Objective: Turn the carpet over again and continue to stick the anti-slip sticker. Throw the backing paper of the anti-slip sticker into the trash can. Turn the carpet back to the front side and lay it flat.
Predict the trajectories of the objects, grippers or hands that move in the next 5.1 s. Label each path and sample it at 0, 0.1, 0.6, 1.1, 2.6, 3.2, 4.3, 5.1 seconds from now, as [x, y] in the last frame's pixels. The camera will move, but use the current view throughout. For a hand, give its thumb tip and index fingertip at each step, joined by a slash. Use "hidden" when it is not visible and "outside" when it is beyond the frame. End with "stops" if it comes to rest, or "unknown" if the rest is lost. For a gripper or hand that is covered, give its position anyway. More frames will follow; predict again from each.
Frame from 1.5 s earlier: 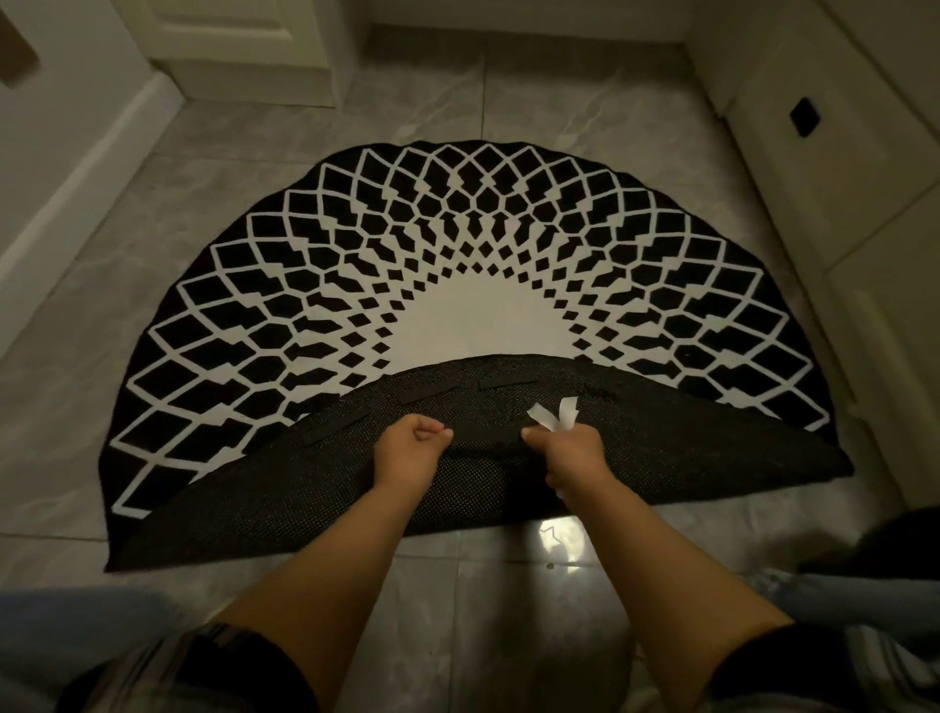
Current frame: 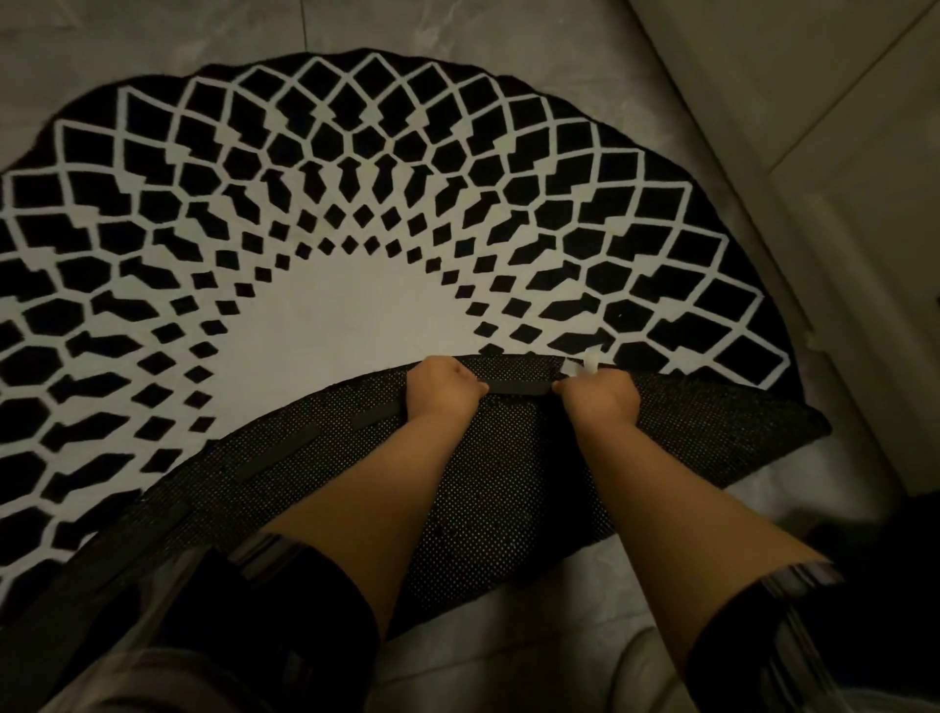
black anti-slip sticker strip: [519, 382] [521, 383] [520, 383] [515, 379] hidden hidden [342, 448] [342, 448]
white backing paper strips: [582, 365] [582, 364] [580, 367] [594, 341] outside hidden hidden hidden
left hand: [484, 378]/[480, 386] [483, 379]/[478, 386] [475, 382]/[465, 378] [471, 350]/[479, 354] outside outside [131, 548]/[144, 545] [131, 549]/[124, 540]
right hand: [565, 379]/[580, 386] [565, 380]/[576, 387] [568, 387]/[583, 387] [568, 336]/[555, 359] outside unknown

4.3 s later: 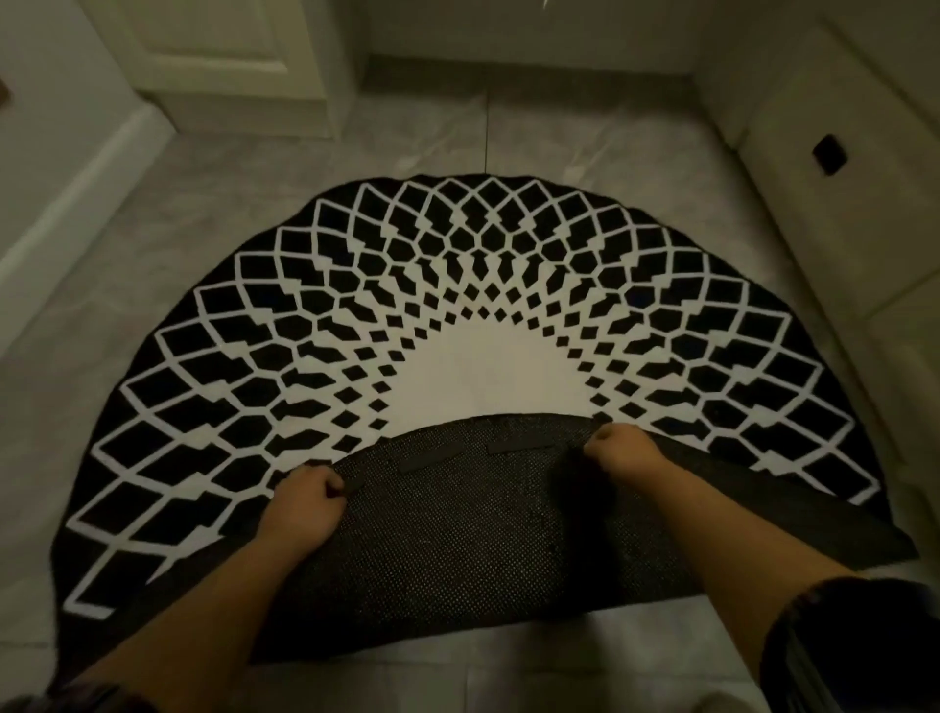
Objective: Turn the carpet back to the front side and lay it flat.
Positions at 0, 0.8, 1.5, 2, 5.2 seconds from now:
round black-and-white patterned carpet: [489, 397] [489, 389] [489, 396] [490, 421] hidden
left hand: [337, 496]/[342, 498] [332, 498]/[325, 491] [276, 621]/[285, 616] outside/[242, 700] unknown
right hand: [588, 446]/[590, 457] [582, 457]/[599, 403] [566, 480]/[579, 433] [618, 548]/[629, 527] unknown

